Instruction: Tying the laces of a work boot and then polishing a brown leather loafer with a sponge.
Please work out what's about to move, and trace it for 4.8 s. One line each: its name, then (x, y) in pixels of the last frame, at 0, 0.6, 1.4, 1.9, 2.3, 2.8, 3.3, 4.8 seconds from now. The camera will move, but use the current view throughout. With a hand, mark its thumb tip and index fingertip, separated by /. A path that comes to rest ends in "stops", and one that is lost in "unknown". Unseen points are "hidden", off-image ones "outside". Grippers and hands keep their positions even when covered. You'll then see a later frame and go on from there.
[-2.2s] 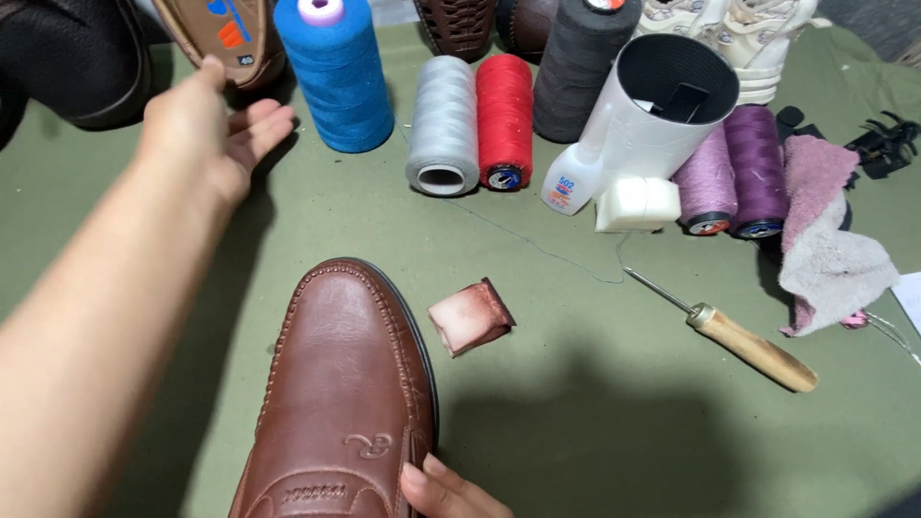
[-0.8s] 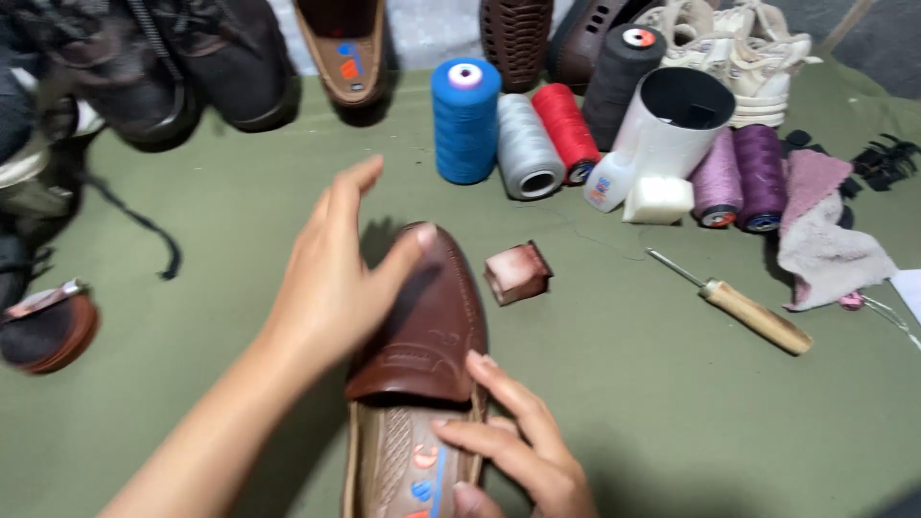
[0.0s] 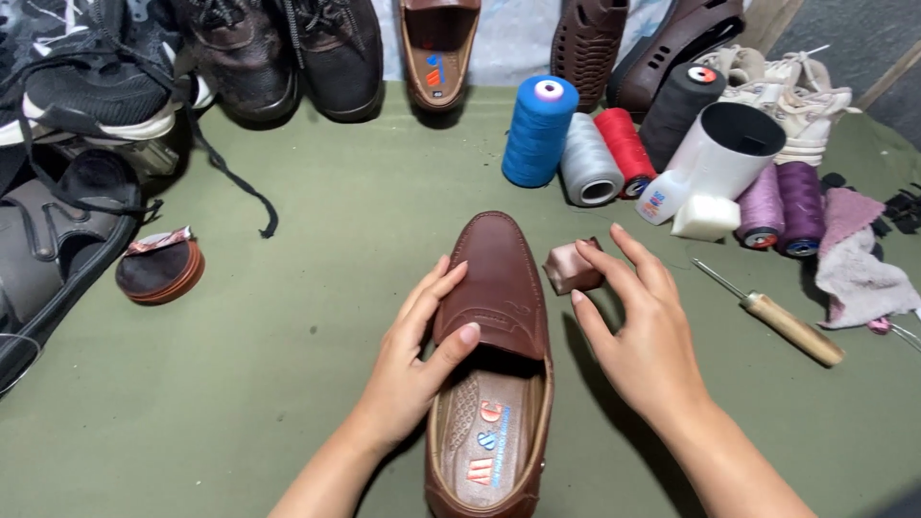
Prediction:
brown leather loafer: (489, 360) (504, 358) (493, 349) (488, 324) (519, 424) (519, 420) (521, 433) (533, 413)
polish-stained sponge: (573, 266) (582, 293) (563, 308) (583, 325) (616, 452) (545, 501) (570, 501) outside
left hand: (475, 328)/(465, 268) (478, 327)/(467, 267) (481, 320)/(464, 267) (557, 438)/(535, 438) (462, 494)/outside (453, 490)/outside (435, 509)/outside (434, 511)/outside
right hand: (582, 300)/(582, 251) (592, 297)/(602, 276) (544, 310)/(554, 273) (555, 331)/(577, 285) (596, 451)/(601, 372) (549, 512)/(587, 496) outside/(554, 464) outside

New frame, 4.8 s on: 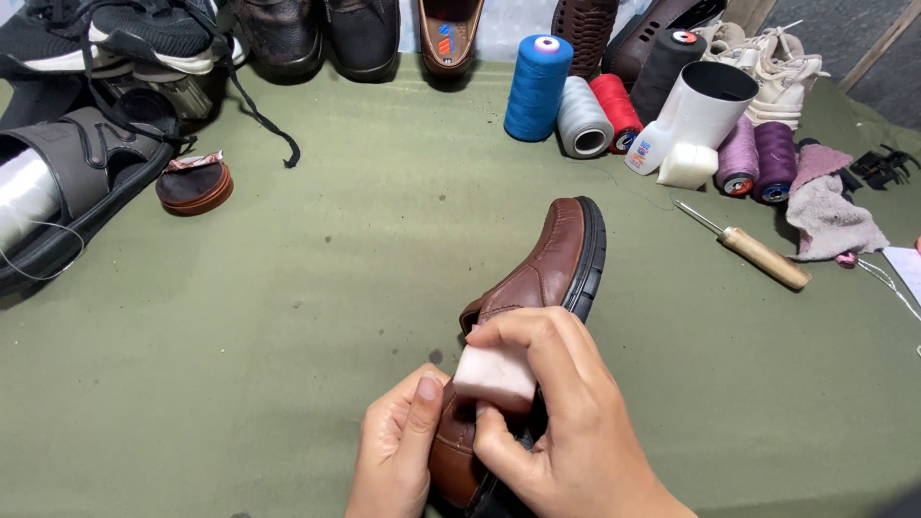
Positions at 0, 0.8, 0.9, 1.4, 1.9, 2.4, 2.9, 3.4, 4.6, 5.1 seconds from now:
brown leather loafer: (525, 338) (512, 354) (518, 343) (512, 353) (496, 357) (503, 358) (492, 359) (492, 351) (456, 360) (473, 344)
polish-stained sponge: (495, 377) (521, 342) (510, 367) (519, 347) (519, 325) (553, 300) (521, 316) (522, 302) (487, 347) (541, 328)
left hand: (432, 380)/(445, 427) (439, 379)/(446, 428) (437, 378)/(444, 428) (438, 379)/(443, 429) (437, 377)/(446, 428) (432, 377)/(449, 429) (432, 378)/(444, 430) (484, 410)/(458, 427) (428, 419)/(386, 471) (474, 384)/(461, 382)
right hand: (495, 401)/(479, 345) (504, 366)/(501, 304) (498, 380)/(489, 324) (502, 371)/(506, 315) (508, 345)/(509, 297) (531, 327)/(531, 287) (509, 336)/(504, 294) (516, 325)/(512, 281) (454, 338)/(479, 325) (496, 312)/(521, 302)

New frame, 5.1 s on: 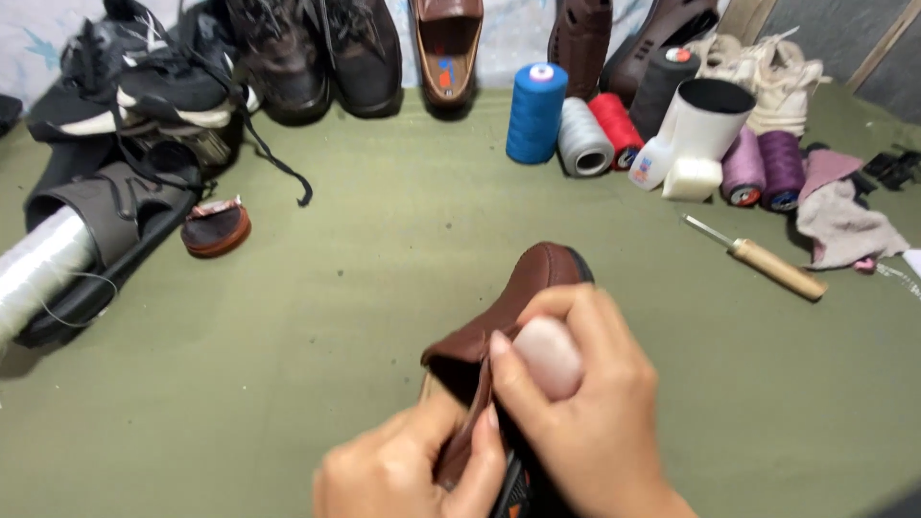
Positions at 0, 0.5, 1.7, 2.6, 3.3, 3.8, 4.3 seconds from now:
brown leather loafer: (482, 374) (492, 345) (490, 363) (489, 361) (485, 358) (490, 363) (485, 367)
polish-stained sponge: (545, 357) (530, 380) (540, 358) (542, 383) (545, 371) stops
left hand: (484, 414)/(472, 412) (470, 388)/(447, 429) (472, 393)/(447, 439) (472, 392)/(448, 429) (445, 386)/(447, 381) (455, 389)/(444, 413) (461, 391)/(437, 429)
right hand: (501, 343)/(525, 332) (493, 359)/(524, 342) (510, 350)/(538, 334) (504, 387)/(522, 345) (505, 361)/(525, 343) stops

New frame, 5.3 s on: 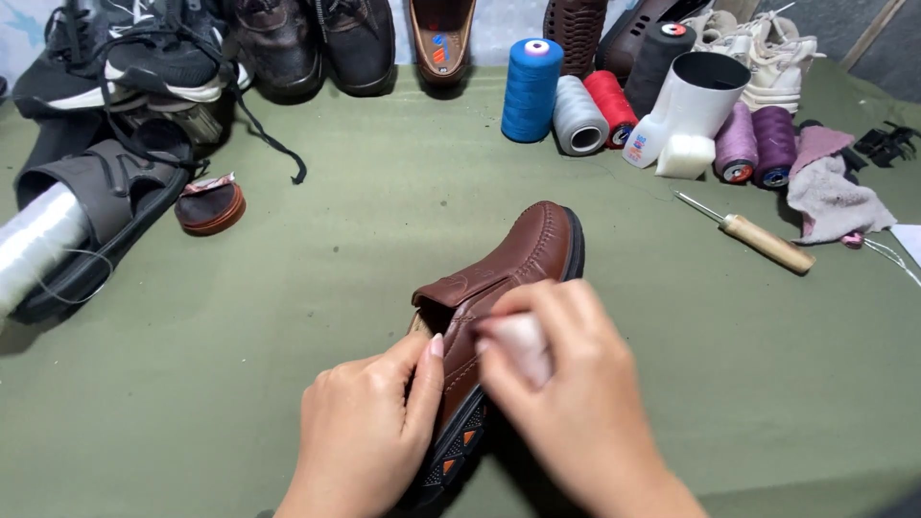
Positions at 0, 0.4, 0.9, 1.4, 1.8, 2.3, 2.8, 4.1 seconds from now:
brown leather loafer: (468, 338) (480, 339) (475, 338) (481, 275) (473, 281) (466, 264) (462, 268) (476, 240)
polish-stained sponge: (517, 344) (551, 329) (523, 348) (516, 255) (508, 256) (461, 317) (479, 316) (540, 296)
left hand: (432, 353)/(422, 381) (435, 360)/(425, 387) (448, 358)/(428, 394) (454, 259)/(437, 312) (408, 300)/(411, 335) (394, 297)/(384, 345) (397, 297)/(386, 345) (236, 201)/(154, 191)
right hand: (493, 345)/(495, 320) (522, 329)/(524, 306) (503, 342)/(505, 317) (503, 260)/(501, 239) (496, 266)/(503, 247) (450, 311)/(456, 295) (458, 318)/(461, 302) (556, 283)/(545, 275)

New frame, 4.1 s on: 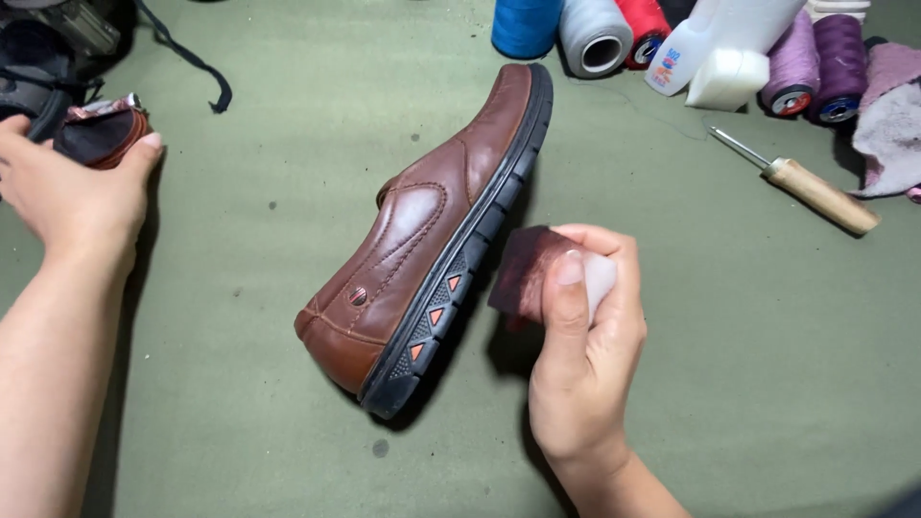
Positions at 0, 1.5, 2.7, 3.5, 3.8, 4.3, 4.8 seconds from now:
polish-stained sponge: (547, 278) (483, 305) (466, 329) (480, 322) (472, 357) (512, 362) (497, 351)
round shoe polish tin: (104, 135) (403, 290) (435, 298) (439, 314) (428, 343) (464, 404) (453, 390)
left hand: (153, 139)/(29, 126) (455, 320)/(326, 285) (482, 297)/(358, 307) (503, 340)/(342, 293) (495, 379)/(305, 291) (543, 450)/(293, 321) (514, 445)/(285, 314)
right hand: (572, 264)/(553, 246) (465, 357)/(524, 285) (457, 380)/(472, 300) (479, 329)/(453, 303) (474, 367)/(452, 344) (518, 400)/(504, 347) (495, 385)/(481, 340)

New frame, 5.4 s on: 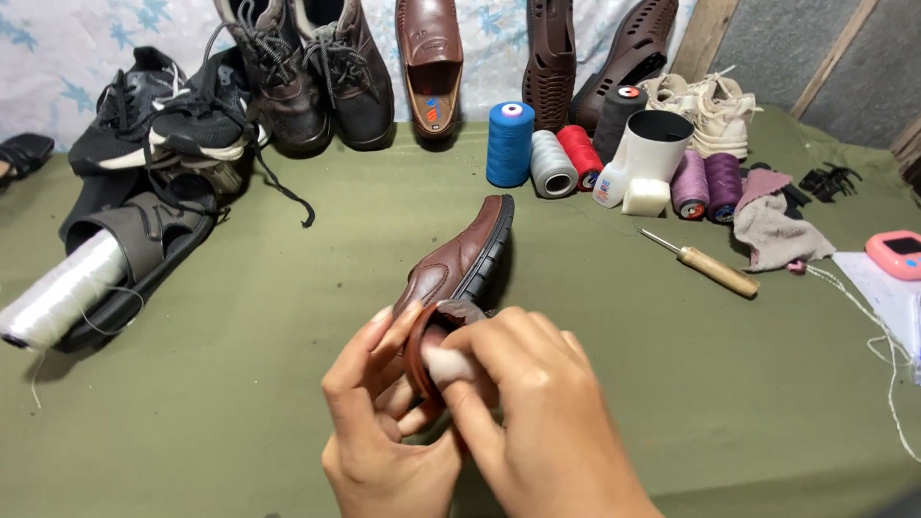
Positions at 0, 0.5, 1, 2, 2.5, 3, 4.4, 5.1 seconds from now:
brown leather loafer: (449, 281) (449, 281) (449, 281) (449, 281) (449, 281) (449, 281) (468, 300) (468, 289)
polish-stained sponge: (450, 361) (449, 366) (457, 360) (441, 369) (555, 288) (544, 318) (519, 308) (470, 309)
round shoe polish tin: (436, 351) (434, 353) (438, 362) (420, 367) (213, 352) (113, 430) (121, 423) (121, 423)
left hand: (479, 391)/(381, 322) (477, 398)/(380, 323) (484, 399)/(385, 331) (457, 396)/(363, 334) (259, 377)/(114, 337) (166, 414)/(33, 417) (446, 359)/(376, 284) (444, 361)/(379, 287)
right hand: (457, 365)/(457, 358) (455, 365)/(460, 366) (465, 365)/(469, 357) (435, 380)/(438, 373) (579, 294)/(560, 280) (566, 321)/(554, 318) (514, 317)/(517, 282) (459, 318)/(475, 284)

